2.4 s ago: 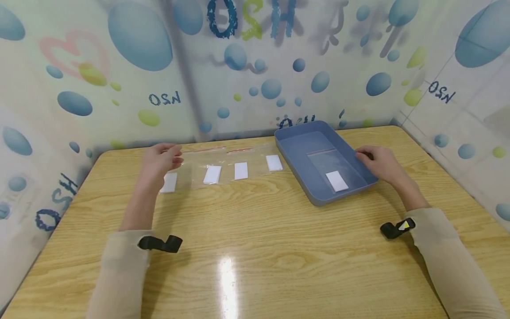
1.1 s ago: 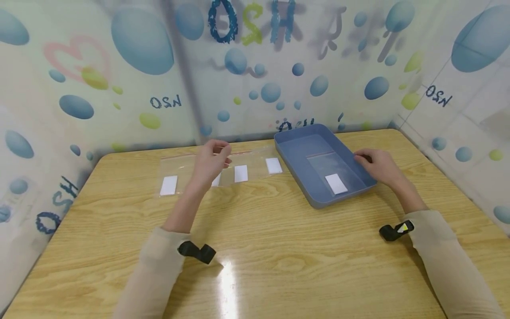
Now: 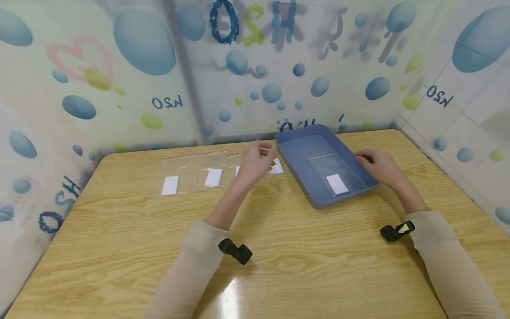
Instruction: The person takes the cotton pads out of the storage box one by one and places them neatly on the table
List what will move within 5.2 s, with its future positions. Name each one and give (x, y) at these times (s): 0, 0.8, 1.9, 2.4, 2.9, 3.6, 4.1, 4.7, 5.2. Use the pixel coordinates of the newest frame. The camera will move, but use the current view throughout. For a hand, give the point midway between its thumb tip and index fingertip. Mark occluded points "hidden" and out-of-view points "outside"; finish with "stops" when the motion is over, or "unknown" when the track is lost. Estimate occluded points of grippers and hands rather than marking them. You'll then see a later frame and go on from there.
left hand: (270, 148) (296, 155) (310, 158) (313, 163) (320, 169) (321, 168) (323, 162) (323, 158) (315, 156)

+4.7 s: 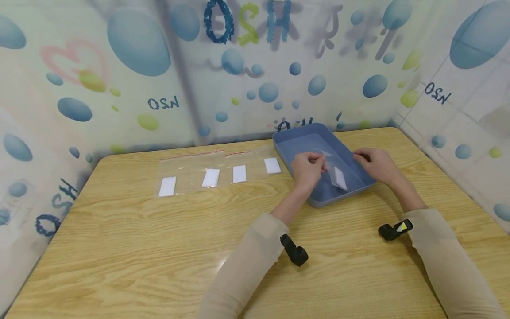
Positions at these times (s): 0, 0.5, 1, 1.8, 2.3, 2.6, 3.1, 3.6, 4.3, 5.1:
clear zip bag with white cotton pad: (333, 170) (326, 169) (319, 170) (301, 172) (293, 175) (285, 178) (276, 187) (271, 197) (265, 203) (266, 205)
left hand: (320, 157) (312, 155) (304, 155) (284, 159) (271, 162) (265, 166) (256, 175) (249, 184) (241, 196) unknown

